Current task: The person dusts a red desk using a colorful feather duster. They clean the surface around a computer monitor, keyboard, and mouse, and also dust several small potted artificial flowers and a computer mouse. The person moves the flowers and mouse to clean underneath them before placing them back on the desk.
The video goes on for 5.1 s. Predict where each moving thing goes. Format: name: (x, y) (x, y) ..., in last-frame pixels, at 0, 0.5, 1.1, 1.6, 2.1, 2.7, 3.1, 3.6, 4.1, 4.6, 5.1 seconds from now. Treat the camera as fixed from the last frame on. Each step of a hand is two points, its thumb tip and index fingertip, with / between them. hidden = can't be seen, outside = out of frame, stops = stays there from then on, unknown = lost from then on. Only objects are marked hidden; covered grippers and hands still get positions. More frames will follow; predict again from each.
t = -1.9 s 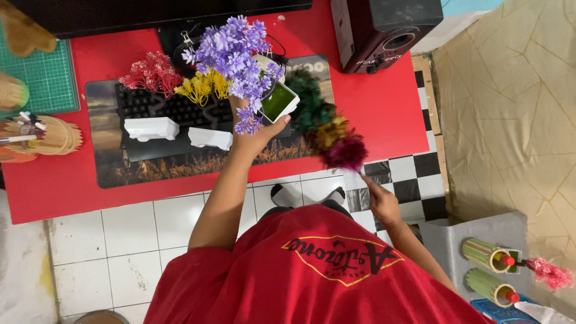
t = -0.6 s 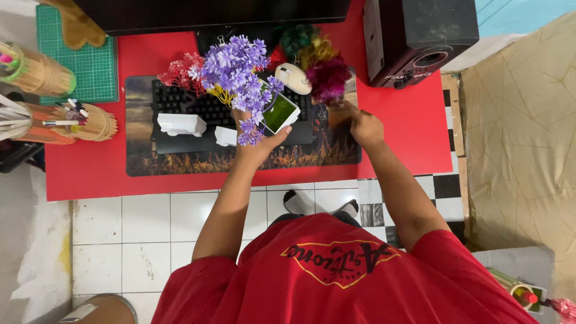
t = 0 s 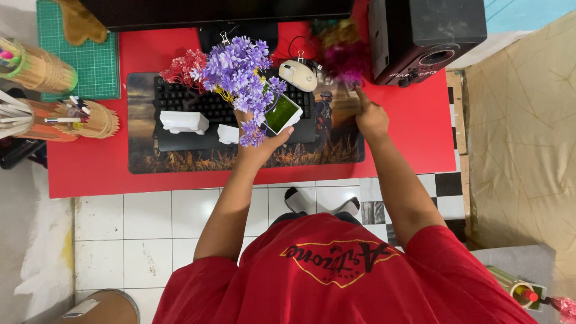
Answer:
colorful feather duster: (340, 40) (363, 123) (360, 146) (354, 147) (408, 148) (412, 132) (359, 123) (344, 110) (477, 146) (446, 136) (448, 110)
purple artificial flowers in white pot: (256, 92) (263, 103) (285, 124) (278, 127) (282, 122) (283, 120) (261, 123) (266, 124) (305, 95) (383, 67) (423, 29)
left hand: (291, 129)/(261, 99) (298, 136)/(265, 104) (319, 155)/(289, 122) (310, 151)/(276, 126) (313, 147)/(281, 122) (314, 144)/(281, 119) (298, 151)/(277, 131) (302, 151)/(267, 123) (337, 135)/(313, 105) (401, 114)/(384, 86) (433, 83)/(396, 53)
right hand: (365, 108)/(362, 86) (379, 196)/(377, 177) (399, 213)/(391, 197) (396, 213)/(388, 199) (427, 224)/(425, 203) (421, 206)/(421, 189) (397, 191)/(391, 175) (386, 175)/(381, 158) (461, 225)/(466, 207) (473, 211)/(472, 191) (497, 175)/(493, 157)

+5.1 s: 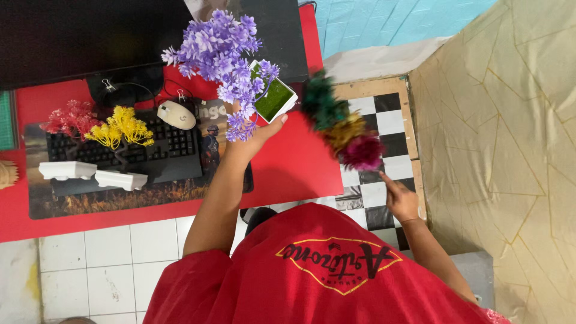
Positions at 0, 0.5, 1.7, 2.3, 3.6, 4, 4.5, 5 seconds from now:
colorful feather duster: (344, 131) (340, 62) (401, 32) (421, 16) outside outside outside (248, 38)
purple artificial flowers in white pot: (245, 76) (241, 57) outside outside stops
left hand: (283, 118)/(252, 92) (278, 102)/(243, 71) (323, 32)/outside (302, 76)/(256, 35) (113, 188)/(56, 176) (105, 165)/(55, 145) (135, 112)/(83, 80) (101, 86)/(46, 46)
right hand: (392, 187)/(384, 171) (368, 126)/(364, 109) (402, 115)/(408, 100) (410, 118)/(419, 99) (277, 85)/(275, 57) (288, 108)/(292, 84) (295, 94)/(299, 69) (250, 137)/(255, 117)

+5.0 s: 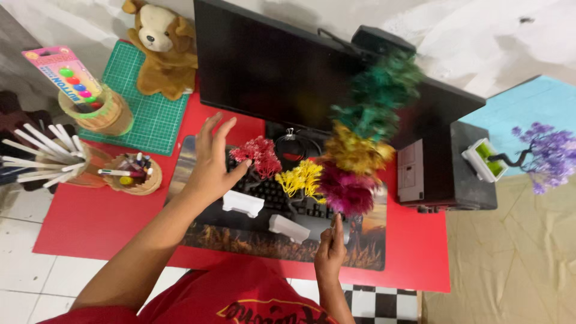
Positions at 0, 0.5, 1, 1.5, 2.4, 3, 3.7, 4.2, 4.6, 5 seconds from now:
colorful feather duster: (358, 151) (304, 111) (280, 68) (229, 71) (265, 53) (247, 106) (256, 100) (285, 107) (256, 106) (247, 102)
left hand: (249, 161)/(231, 121) (228, 151)/(203, 115) (157, 134)/(126, 93) (201, 132)/(173, 92) (202, 137)/(169, 98) (197, 136)/(167, 98) (206, 138)/(176, 102) (211, 139)/(214, 134) (215, 161)/(216, 156) (213, 166)/(214, 159)
right hand: (327, 232)/(339, 216) (335, 213)/(333, 189) (288, 182)/(289, 158) (295, 154)/(289, 136) (327, 122)/(317, 108) (325, 137)/(309, 127) (325, 142)/(317, 130) (355, 143)/(355, 138) (325, 126)/(324, 120) (312, 132)/(312, 126)

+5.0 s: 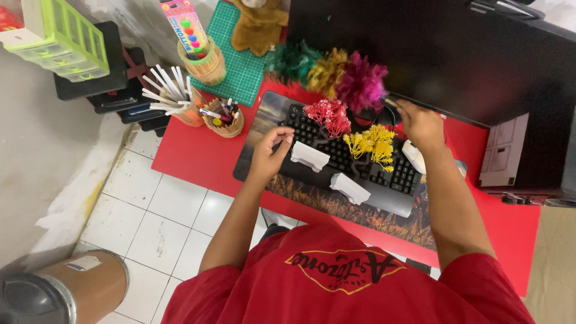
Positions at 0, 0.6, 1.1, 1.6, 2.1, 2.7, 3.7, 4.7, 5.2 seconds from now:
colorful feather duster: (328, 72) (435, 126) (479, 138) (408, 57) (373, 47) (421, 106) (525, 91) (504, 143) (523, 151)
left hand: (291, 138)/(292, 132) (324, 132)/(326, 126) (333, 140)/(336, 133) (309, 142)/(311, 135) (302, 143)/(303, 135) (326, 140)/(328, 133) (359, 147)/(361, 140) (406, 161)/(408, 155) (413, 165)/(415, 159)
right hand: (400, 108)/(400, 101) (487, 191)/(490, 188) (542, 241)/(543, 233) (480, 129)/(478, 122) (449, 105)/(449, 98) (497, 164)/(498, 155) (571, 178)/(571, 168) (574, 215)/outside outside

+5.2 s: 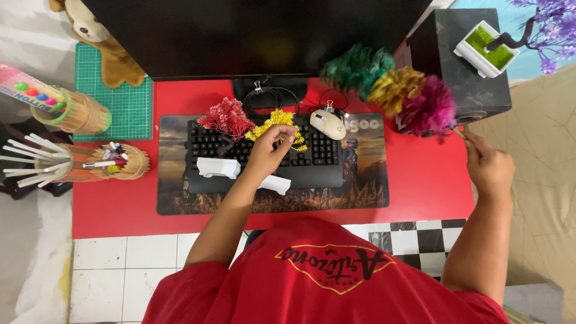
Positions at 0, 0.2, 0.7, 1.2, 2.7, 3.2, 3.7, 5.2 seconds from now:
colorful feather duster: (397, 89) (449, 51) (437, 68) (380, 25) (384, 87) (371, 119) (392, 134) (360, 123)
white computer mouse with coiled cable: (328, 124) (328, 124) (328, 124) (328, 124) (328, 124) (328, 124) (335, 123) (298, 101)
left hand: (293, 138)/(294, 132) (290, 138)/(291, 131) (288, 136)/(289, 130) (240, 27)/outside unknown
right hand: (468, 142)/(469, 132) (501, 137)/(499, 129) (495, 152)/(495, 145) (391, 130)/(395, 110) (372, 159)/(373, 147) (396, 184)/(397, 171) (398, 200)/(400, 188) (347, 161)/(357, 141)

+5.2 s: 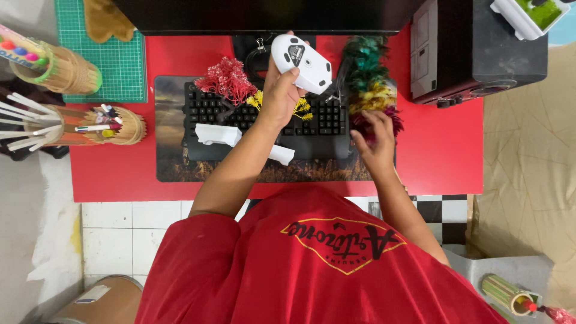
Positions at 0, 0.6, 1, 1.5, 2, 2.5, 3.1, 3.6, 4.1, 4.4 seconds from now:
white computer mouse with coiled cable: (301, 64) (284, 82) (308, 109) (304, 118) (285, 114) (269, 119) (261, 128) (267, 134) (292, 144) (310, 153)
left hand: (297, 73)/(289, 38) (274, 82)/(277, 65) (292, 105)/(302, 95) (302, 127)/(310, 116) (276, 117)/(290, 108) (271, 131)/(279, 114) (258, 139)/(267, 119) (267, 141)/(273, 125) (287, 150)/(294, 136) (305, 157)/(310, 143)
right hand: (352, 134)/(365, 112) (338, 134)/(342, 116) (379, 98)/(371, 94) (355, 85)/(341, 84) (325, 106)/(315, 94) (303, 125)/(301, 100) (267, 151)/(297, 104) (270, 158)/(300, 113) (315, 169)/(334, 137) (367, 174)/(376, 155)

